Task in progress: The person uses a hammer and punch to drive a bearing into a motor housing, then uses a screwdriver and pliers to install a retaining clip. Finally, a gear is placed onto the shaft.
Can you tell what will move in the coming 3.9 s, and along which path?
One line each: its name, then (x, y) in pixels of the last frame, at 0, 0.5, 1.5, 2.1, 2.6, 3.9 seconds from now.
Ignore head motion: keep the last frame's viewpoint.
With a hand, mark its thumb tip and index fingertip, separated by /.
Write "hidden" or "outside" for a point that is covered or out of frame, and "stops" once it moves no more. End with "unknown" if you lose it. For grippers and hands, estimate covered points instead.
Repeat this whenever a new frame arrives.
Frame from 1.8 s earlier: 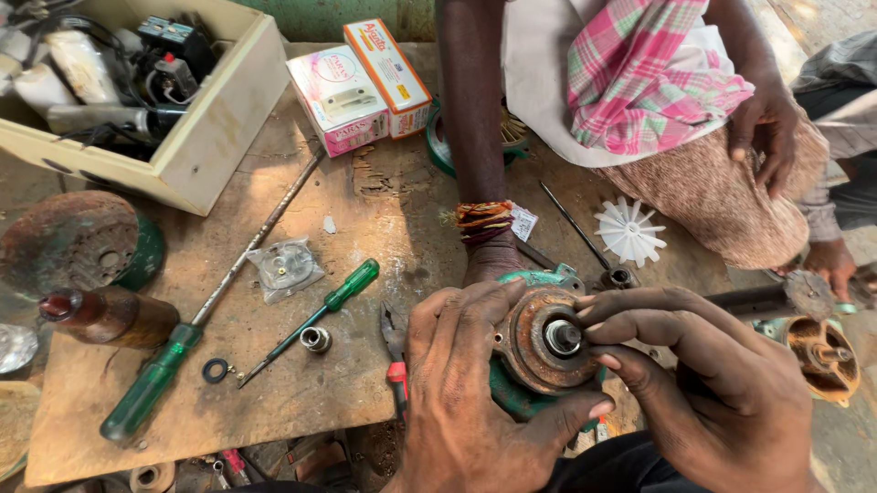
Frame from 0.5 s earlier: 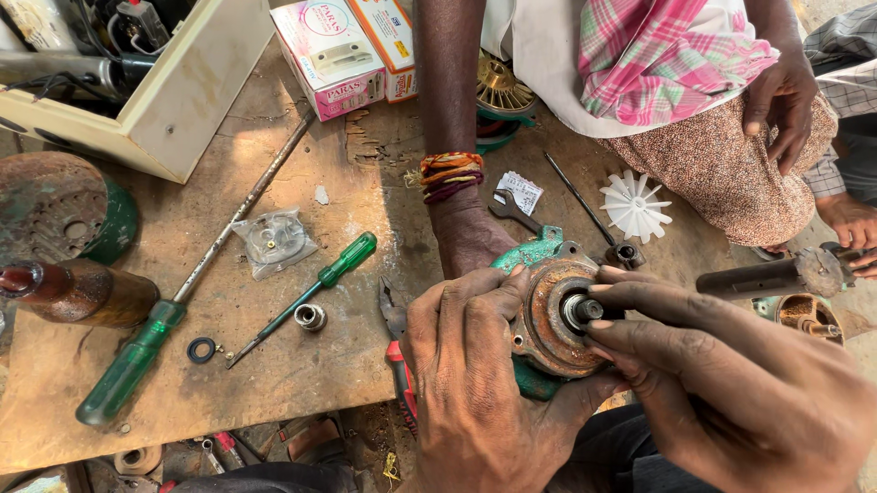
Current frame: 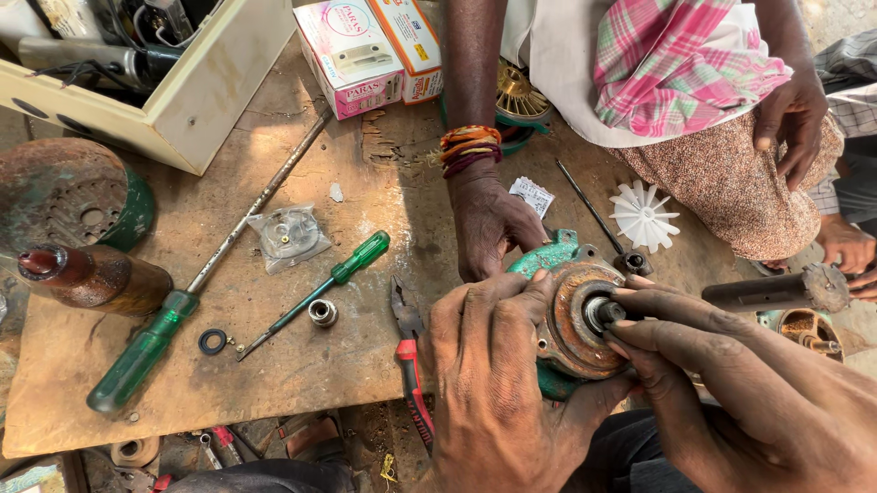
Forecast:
green motor housing with shaft: (575, 318) (574, 316) (584, 351) (591, 341) (598, 339) (626, 350)
brass gear-like impeller: hidden hidden hidden hidden (651, 337) (588, 332)
left hand: (642, 384)/(540, 281) (642, 377)/(538, 282) (590, 358)/(597, 282) (592, 355)/(599, 284) (602, 351)/(600, 284) (612, 358)/(622, 292)
right hand: (631, 337)/(630, 314) (628, 335)/(627, 315) (615, 348)/(622, 320) (632, 347)/(631, 312) (668, 301)/(663, 254) (601, 348)/(610, 313)

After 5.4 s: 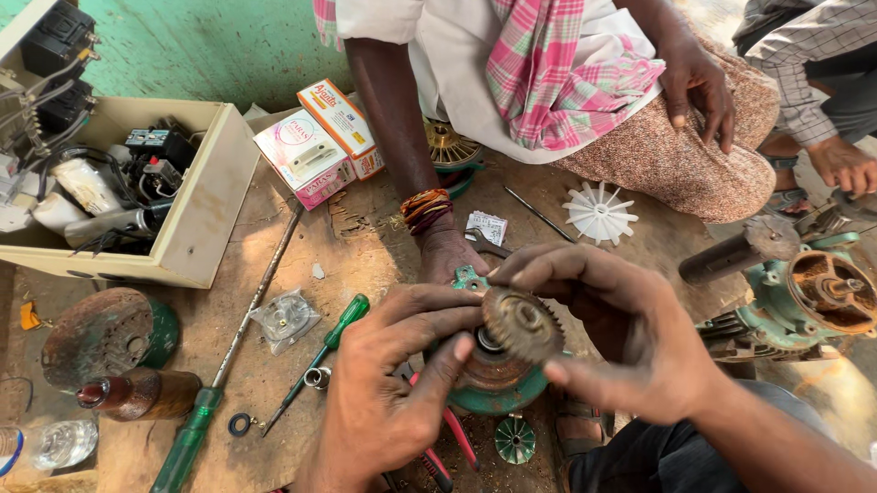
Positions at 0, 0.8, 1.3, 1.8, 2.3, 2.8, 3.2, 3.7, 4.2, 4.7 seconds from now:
green motor housing with shaft: (493, 367) (480, 319) (478, 316) (478, 328) (477, 333) (474, 323) (484, 366) (476, 341) (488, 360) (490, 349)
brass gear-like impeller: (523, 323) (503, 366) (497, 362) (504, 368) (507, 374) (500, 357) (499, 344) (510, 392) (492, 394) (498, 383)
left hand: (468, 347)/(481, 314) (468, 381)/(472, 327) (453, 366)/(460, 333) (458, 369)/(459, 340) (460, 363)/(452, 340) (464, 383)/(455, 335) (514, 394)/(464, 324) (458, 387)/(455, 359) (469, 424)/(477, 387) (475, 396)/(469, 366)
right hand: (553, 373)/(527, 281) (554, 390)/(527, 340) (575, 363)/(530, 339) (551, 359)/(501, 306) (546, 371)/(501, 312) (547, 377)/(488, 301) (540, 383)/(489, 305) (560, 384)/(503, 331) (561, 389)/(505, 352) (564, 390)/(507, 352)

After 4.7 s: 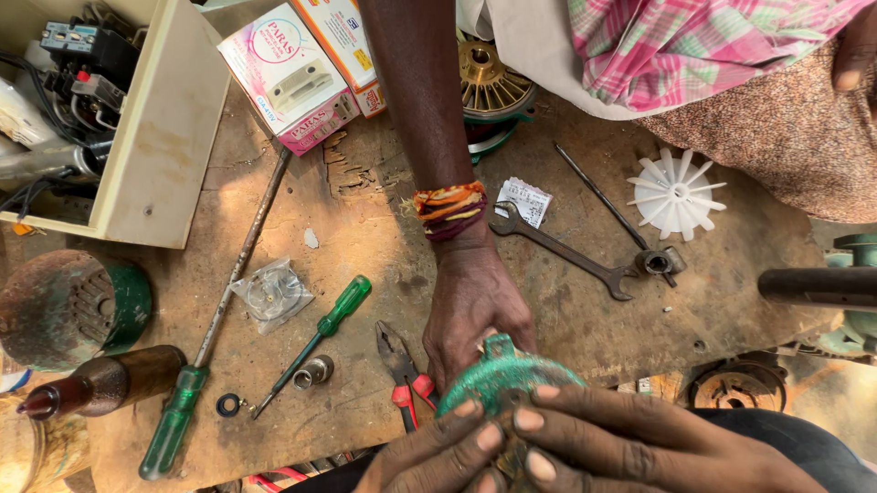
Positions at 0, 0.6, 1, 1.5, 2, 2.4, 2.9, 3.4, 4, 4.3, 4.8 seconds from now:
green motor housing with shaft: (507, 389) (510, 418) (511, 473) stops
brass gear-like impeller: (514, 466) (532, 465) outside stops
steel socket: (314, 371) (314, 371) (314, 371) (318, 364) (284, 377) (484, 471) (499, 454) (489, 445) (497, 415) (509, 412) (511, 450)
thick dark steel bar: (819, 286) (819, 286) (819, 286) (819, 286) (819, 286) (819, 286) (818, 259) (836, 287) (818, 329) (806, 349) outside
left hand: (483, 458)/(481, 430) outside/(484, 435) (269, 453)/(233, 407) (327, 378)/(314, 342) (244, 415)/(269, 374) outside/(446, 440) (508, 487)/(475, 429) outside/(492, 398) (521, 470)/(513, 398) (528, 459)/(523, 403) outside/(526, 453)
right hand: outside/(533, 454) outside/(525, 417) outside outside outside (660, 460)/(657, 435) (767, 256)/(806, 249) outside/(870, 248) (810, 319)/(821, 343) (820, 371)/(815, 354) unknown

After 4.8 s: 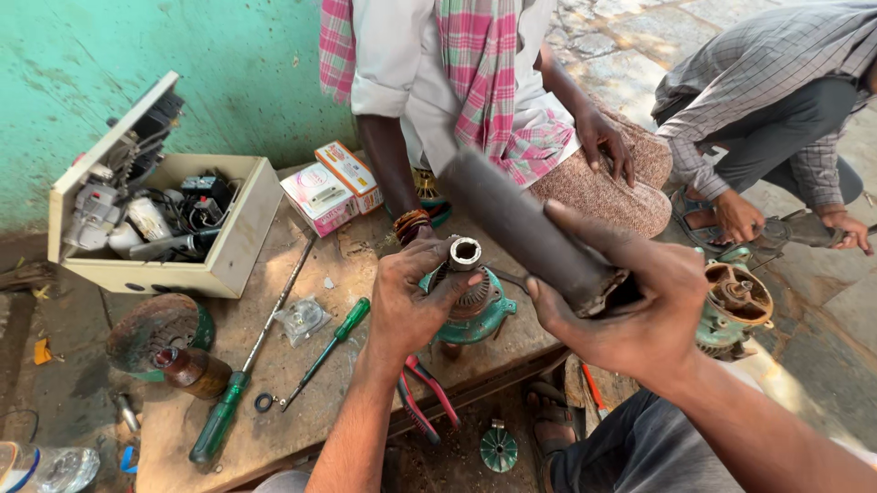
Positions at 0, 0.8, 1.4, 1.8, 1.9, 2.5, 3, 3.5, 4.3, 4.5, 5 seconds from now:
steel socket: (465, 256) (457, 261) (459, 255) (465, 255) (467, 254) (474, 257) (473, 260) (473, 267) (486, 273) (489, 276) (475, 272)
thick dark steel bar: (532, 233) (497, 242) (484, 231) (504, 237) (511, 236) (535, 226) (534, 213) (516, 228) (564, 213) (574, 212) (528, 245)
left hand: (478, 279)/(471, 257) (469, 278)/(466, 258) (468, 277)/(468, 256) (477, 274)/(475, 252) (480, 273)/(478, 250) (484, 276)/(485, 258) (483, 282)/(480, 258) (480, 285)/(480, 267) (497, 295)/(489, 260) (498, 297)/(494, 268) (482, 290)/(481, 265)
right hand: (540, 285)/(562, 207) (524, 285)/(519, 220) (506, 285)/(505, 223) (531, 283)/(540, 219) (536, 282)/(546, 218) (542, 281)/(580, 222) (552, 265)/(579, 208) (543, 282)/(554, 226) (588, 298)/(633, 226) (558, 304)/(574, 250) (548, 294)/(563, 248)

